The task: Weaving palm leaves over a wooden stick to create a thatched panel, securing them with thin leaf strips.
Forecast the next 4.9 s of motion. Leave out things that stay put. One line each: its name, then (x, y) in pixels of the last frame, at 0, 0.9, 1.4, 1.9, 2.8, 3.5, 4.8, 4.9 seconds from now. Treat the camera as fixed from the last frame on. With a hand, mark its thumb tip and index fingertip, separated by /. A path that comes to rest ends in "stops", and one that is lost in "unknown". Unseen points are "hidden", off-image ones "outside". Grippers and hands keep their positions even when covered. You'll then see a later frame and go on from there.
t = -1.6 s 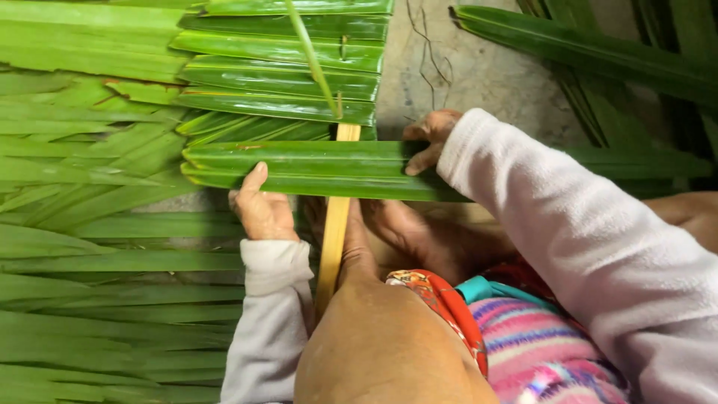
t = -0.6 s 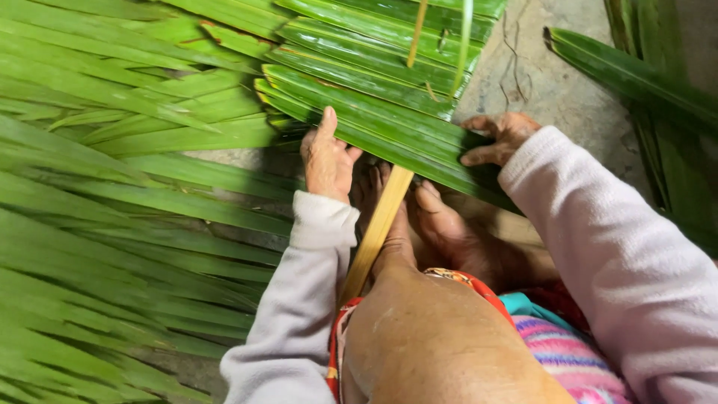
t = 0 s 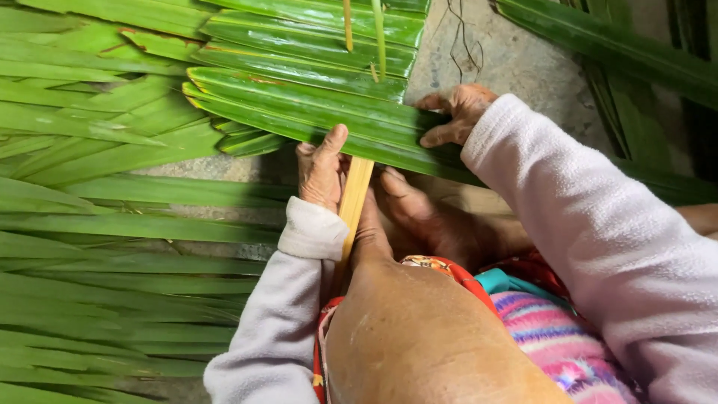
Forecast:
long green palm leaf pair: (353, 123) (356, 124) (361, 128) (360, 120) (330, 116) (313, 139) (293, 141) (296, 140)
thatched leaf panel on wooden stick: (323, 47) (323, 47) (323, 47) (323, 47) (323, 47) (323, 47) (333, 36) (330, 39)
left hand: (337, 134)/(334, 128) (346, 114)/(323, 101) (347, 108)/(322, 94) (349, 103)/(323, 89) (346, 121)/(331, 113) (332, 134)/(354, 164) (233, 119)/(226, 94) (244, 119)/(240, 105)
right hand: (417, 145)/(413, 111) (420, 146)/(422, 101) (410, 170)/(427, 115) (379, 163)/(424, 113) (348, 106)/(373, 101) (341, 127)/(364, 117) (346, 133)/(363, 129) (343, 133)/(361, 128)

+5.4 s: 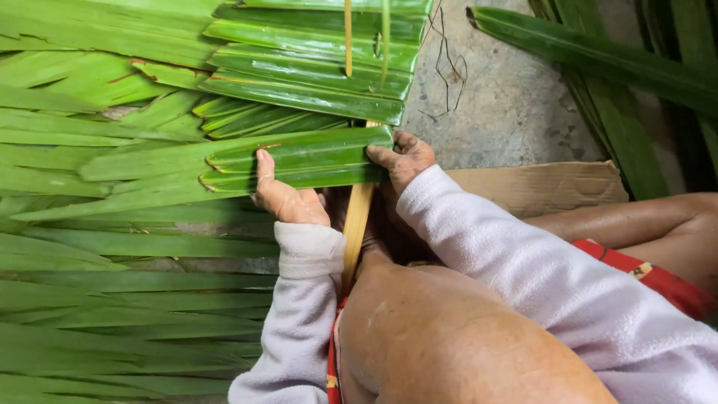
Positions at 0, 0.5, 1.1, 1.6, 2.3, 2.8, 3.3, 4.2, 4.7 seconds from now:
long green palm leaf pair: (301, 160) (297, 137) (300, 132) (292, 109) (292, 102) (297, 103) (310, 112) (319, 116) (315, 116)
thatched leaf panel on wooden stick: (322, 59) (322, 59) (322, 59) (319, 48) (322, 42) (326, 39) (337, 45) stops
left hand: (256, 139)/(258, 153) (267, 116)/(259, 130) (263, 106)/(259, 123) (263, 85)/(250, 98) (267, 70)/(255, 93) (274, 63)/(262, 84) (274, 75)/(262, 102) (286, 88)/(265, 112) (339, 92)/(323, 115)
right hand: (363, 149)/(376, 141) (371, 118)/(402, 106) (388, 160)/(405, 91) (385, 162)/(395, 92) (386, 151)/(399, 90) (401, 104)/(416, 74) (390, 80)/(400, 78) (389, 103)/(403, 87) (386, 101)/(400, 84)

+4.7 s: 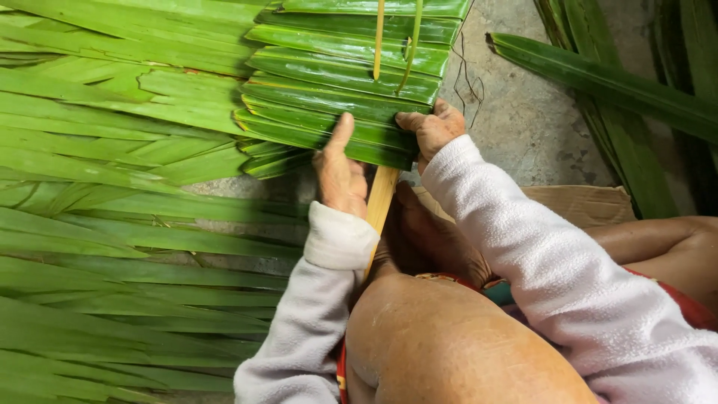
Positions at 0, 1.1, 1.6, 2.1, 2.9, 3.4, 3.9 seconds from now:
thatched leaf panel on wooden stick: (357, 61) (363, 63) (357, 61) (355, 59) (347, 68) stops
thin yellow-green leaf strip: (417, 25) (417, 25) (417, 25) (436, 10) (509, 27) (494, 84) (482, 47)
left hand: (352, 106)/(335, 126) (379, 125)/(375, 126) (375, 118)/(363, 123) (365, 125)/(367, 122) stops
right hand: (398, 116)/(412, 100) (396, 119)/(415, 108) (391, 122)/(411, 112) (383, 69)/(384, 48) (443, 93)/(445, 87) (401, 113)/(405, 108) (397, 110)/(399, 101)

